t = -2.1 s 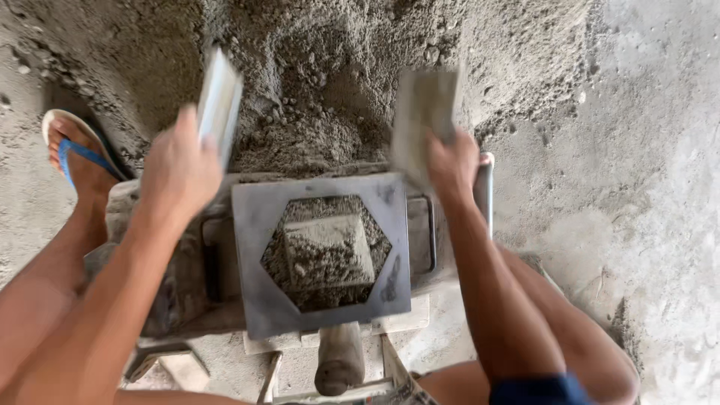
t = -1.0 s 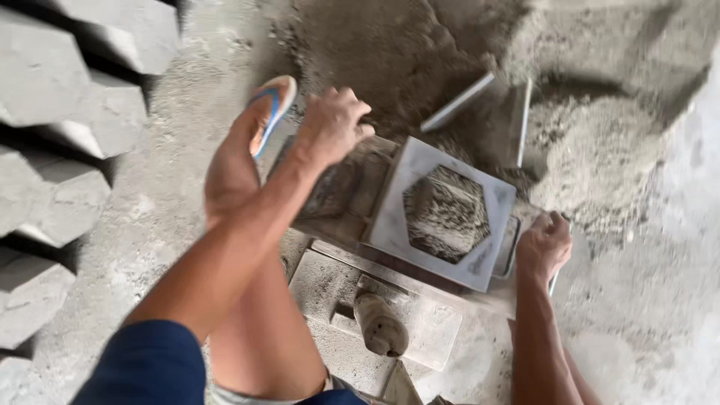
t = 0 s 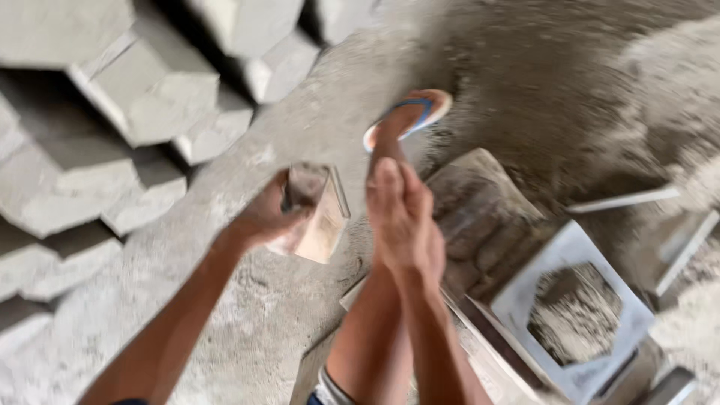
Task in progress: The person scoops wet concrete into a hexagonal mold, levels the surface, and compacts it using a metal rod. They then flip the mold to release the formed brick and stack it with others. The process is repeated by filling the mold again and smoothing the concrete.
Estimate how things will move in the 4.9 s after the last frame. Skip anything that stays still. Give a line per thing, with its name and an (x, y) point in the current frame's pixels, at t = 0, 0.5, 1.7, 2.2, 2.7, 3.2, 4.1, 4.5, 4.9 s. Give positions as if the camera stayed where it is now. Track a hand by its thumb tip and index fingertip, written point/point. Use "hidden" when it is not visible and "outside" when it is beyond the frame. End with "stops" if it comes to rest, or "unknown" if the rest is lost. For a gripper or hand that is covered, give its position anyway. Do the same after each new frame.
wooden hexagonal tamper: (307, 213) (704, 328) (620, 332) (624, 329) (611, 331) (620, 327) (622, 334) (496, 216) (249, 262)
metal rod: (622, 404) outside (572, 362) (548, 379) (553, 392) (541, 366) (610, 373) stops
left hand: (325, 216)/(308, 182) (696, 360)/(685, 303) (556, 313)/(585, 284) (567, 308)/(585, 292) (554, 312)/(582, 292) (560, 315)/(576, 292) (603, 356)/(622, 321) (474, 229)/(486, 185) (272, 272)/(263, 238)
right hand: (389, 176)/(368, 197) (686, 389)/(704, 389) outside/(654, 395) (633, 386)/(586, 391) (634, 388)/(591, 402) (602, 371)/(564, 384) outside (525, 228)/(548, 193) (270, 265)/(284, 228)

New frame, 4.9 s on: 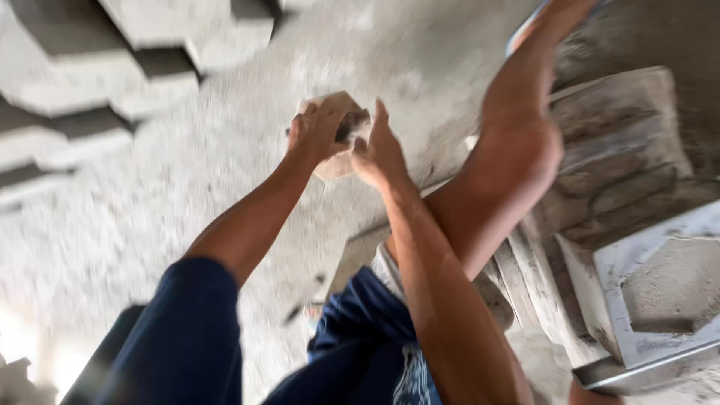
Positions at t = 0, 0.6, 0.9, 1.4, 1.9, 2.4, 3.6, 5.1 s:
wooden hexagonal tamper: (330, 135) (489, 184) stops
left hand: (350, 153)/(350, 113) (695, 272)/outside outside outside outside outside outside outside
right hand: (362, 143)/(385, 105) (690, 332)/outside outside outside outside outside outside outside

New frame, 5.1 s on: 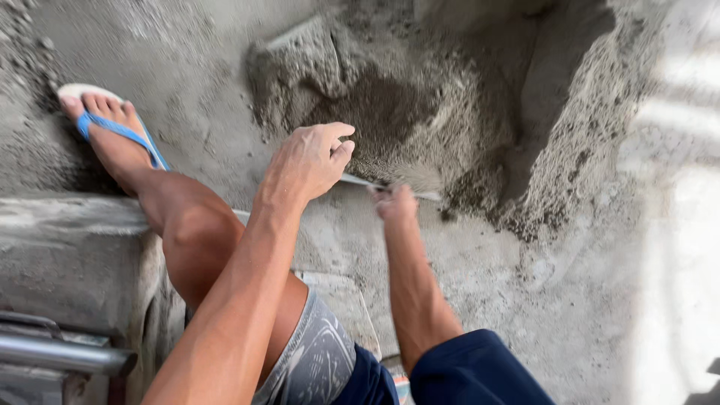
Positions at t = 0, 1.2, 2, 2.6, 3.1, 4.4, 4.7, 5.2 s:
rectangular metal trowel: (388, 188) (405, 198) (93, 99) outside outside outside outside outside
left hand: (347, 146)/(354, 136) (378, 159)/(386, 151) outside outside outside outside outside outside
right hand: (386, 196)/(387, 196) (408, 204)/(417, 203) (155, 152)/(151, 132) outside outside outside outside outside

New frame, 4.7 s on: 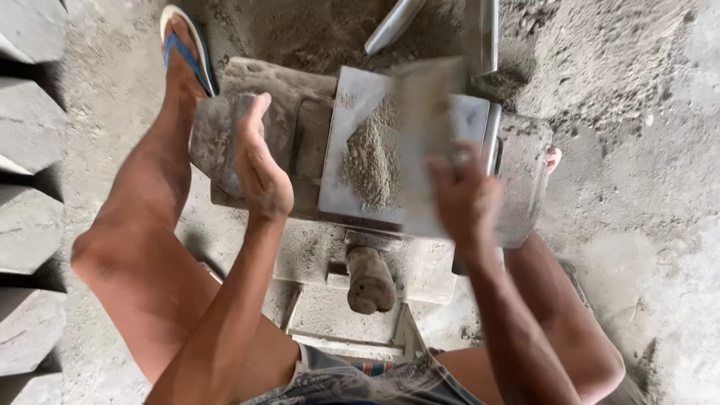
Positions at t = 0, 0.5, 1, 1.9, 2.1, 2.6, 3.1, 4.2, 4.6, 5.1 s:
metal rod: (480, 186) (480, 186) (480, 186) (480, 186) (480, 186) (480, 186) (480, 186) (479, 203) (481, 202) (523, 215)
rectangular metal trowel: (431, 149) (505, 128) (499, 160) (716, 318) outside (629, 397) hidden hidden hidden hidden
dark metal hexagonal press lid: (234, 146) (234, 146) (234, 146) (234, 146) (237, 146) (245, 144) (252, 142) (411, 168) (404, 165) (409, 162)
left hand: (261, 140)/(271, 99) (384, 132)/(378, 97) (392, 134)/(386, 99) (675, 262)/(679, 259) outside (670, 295)/(672, 286) (289, 144)/(266, 132) (457, 196)/(444, 164) (454, 192)/(443, 164) (467, 192)/(463, 138)
right hand: (424, 167)/(447, 155) (493, 135)/(510, 132) (501, 170)/(515, 159) outside outside (645, 358)/(632, 355) (352, 176)/(346, 164) (504, 220)/(495, 219) (507, 217)/(499, 214) (528, 206)/(531, 194)

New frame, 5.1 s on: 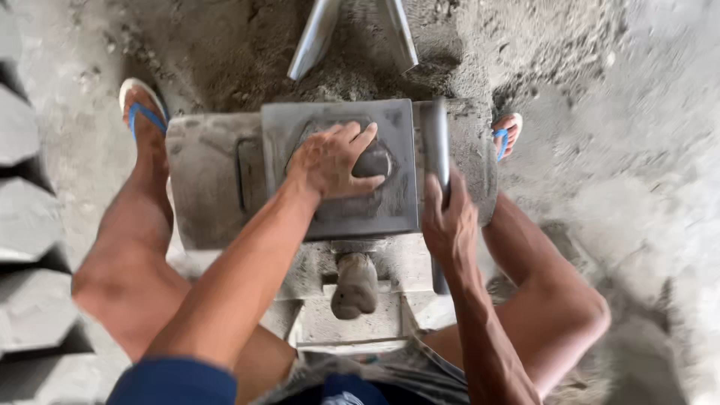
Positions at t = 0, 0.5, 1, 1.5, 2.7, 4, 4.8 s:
metal rod: (438, 197) (353, 214) (362, 196) (361, 206) (364, 212) (371, 210) (473, 192)
dark metal hexagonal press lid: (343, 166) (315, 199) (321, 180) (326, 181) (334, 178) (334, 174) (346, 170)
left hand: (382, 188)/(369, 138) (333, 242)/(292, 158) (334, 243)/(294, 156) (336, 241)/(296, 156) (341, 240)/(299, 155) (340, 238)/(300, 152) (444, 193)/(433, 130)
right hand: (430, 191)/(440, 175) (330, 194)/(341, 216) (338, 203)/(354, 205) (347, 197)/(347, 221) (347, 191)/(345, 218) (349, 197)/(354, 227) (463, 186)/(465, 209)

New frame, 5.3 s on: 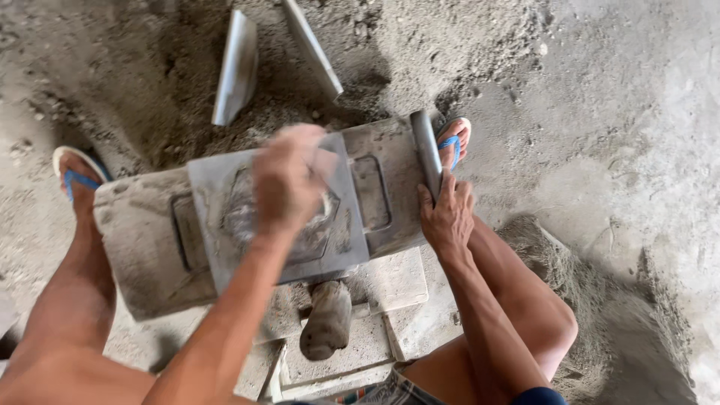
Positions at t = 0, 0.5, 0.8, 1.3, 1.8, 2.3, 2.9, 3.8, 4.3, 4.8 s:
dark metal hexagonal press lid: (281, 214) (281, 214) (269, 196) (295, 357) (289, 403) (289, 403) (304, 397) (111, 264) (135, 264) (135, 264)
square metal mold with hexagonal cavity: (278, 214) (280, 211) (276, 198) (309, 342) (332, 329) (320, 304) stops
left hand: (325, 168)/(318, 146) (165, 215)/(180, 217) (158, 192)/(172, 195) (195, 322)/(211, 326) (247, 321)/(257, 319) (232, 335)/(242, 339) outside/(312, 378) (134, 269)/(107, 275) (223, 344)/(269, 325) (205, 336)/(246, 303)
right hand: (422, 192)/(446, 178) (360, 165)/(361, 161) (354, 143)/(355, 140) (391, 273)/(394, 267) (402, 282)/(398, 293) (390, 315)/(391, 290) outside/(329, 375) (124, 252)/(110, 257) (383, 303)/(374, 296) (365, 287)/(342, 284)

